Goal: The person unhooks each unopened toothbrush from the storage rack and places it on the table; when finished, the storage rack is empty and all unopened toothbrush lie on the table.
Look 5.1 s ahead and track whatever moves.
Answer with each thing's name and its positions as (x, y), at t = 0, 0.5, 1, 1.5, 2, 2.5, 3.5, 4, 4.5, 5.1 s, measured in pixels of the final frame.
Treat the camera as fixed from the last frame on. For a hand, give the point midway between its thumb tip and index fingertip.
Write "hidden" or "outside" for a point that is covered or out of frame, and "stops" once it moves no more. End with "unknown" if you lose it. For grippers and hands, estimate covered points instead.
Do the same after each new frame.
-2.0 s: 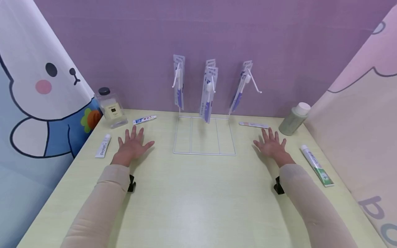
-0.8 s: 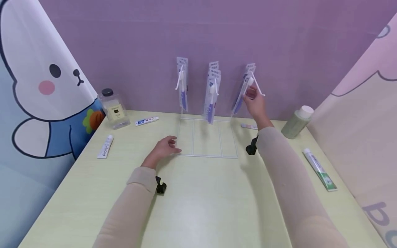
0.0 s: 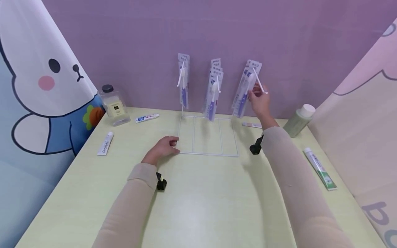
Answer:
packaged purple toothbrush: (247, 91) (264, 106) (257, 146) (252, 154) stops
packaged purple toothbrush: (241, 86) (241, 86) (241, 86) (241, 86) (241, 86) (241, 86) (244, 87) (264, 95) (268, 144) (264, 158)
right hand: (251, 87) (268, 99) (259, 134) (253, 144) (253, 144) (248, 105) (246, 84) (266, 89) (269, 129) (262, 145)

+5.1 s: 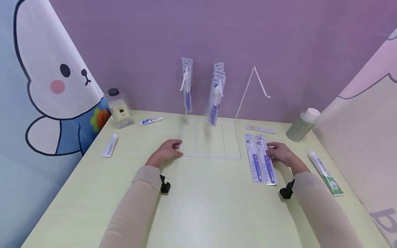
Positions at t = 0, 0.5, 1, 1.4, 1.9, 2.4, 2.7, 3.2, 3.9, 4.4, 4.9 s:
packaged purple toothbrush: (265, 159) (263, 146) (263, 146) (263, 146) (263, 146) (263, 146) (263, 146) (263, 146) (263, 146) hidden hidden
packaged purple toothbrush: (216, 100) (216, 100) (216, 100) (216, 100) (226, 104) (240, 142) (243, 171) (242, 193) stops
right hand: (265, 148) (256, 136) (225, 109) (218, 98) (229, 97) (243, 127) (244, 154) (242, 174) (230, 132) (221, 97) (219, 86)

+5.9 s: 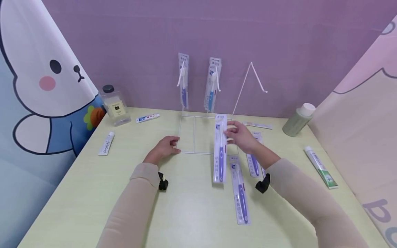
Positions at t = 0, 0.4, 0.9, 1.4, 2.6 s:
packaged purple toothbrush: hidden (221, 174) (222, 187) stops
packaged blue toothbrush: (212, 85) (212, 85) (212, 85) (212, 85) (219, 89)

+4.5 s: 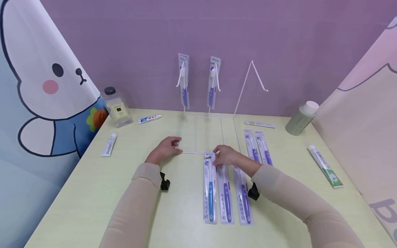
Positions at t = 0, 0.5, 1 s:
right hand: (212, 159) (210, 138) (219, 81)

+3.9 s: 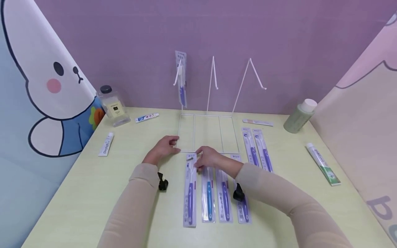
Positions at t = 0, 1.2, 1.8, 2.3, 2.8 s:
left hand: (178, 144) (178, 144) (177, 144) (176, 97) (175, 79)
right hand: (194, 159) (232, 141) stops

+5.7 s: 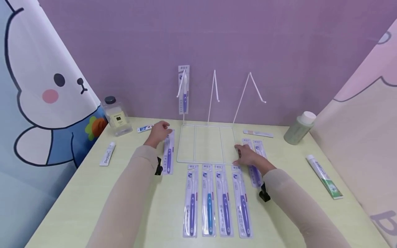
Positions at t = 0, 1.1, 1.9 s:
packaged purple toothbrush: (168, 152) (169, 164) (169, 164)
packaged purple toothbrush: (184, 90) (185, 90) (190, 96)
left hand: (169, 127) (181, 91) (184, 89)

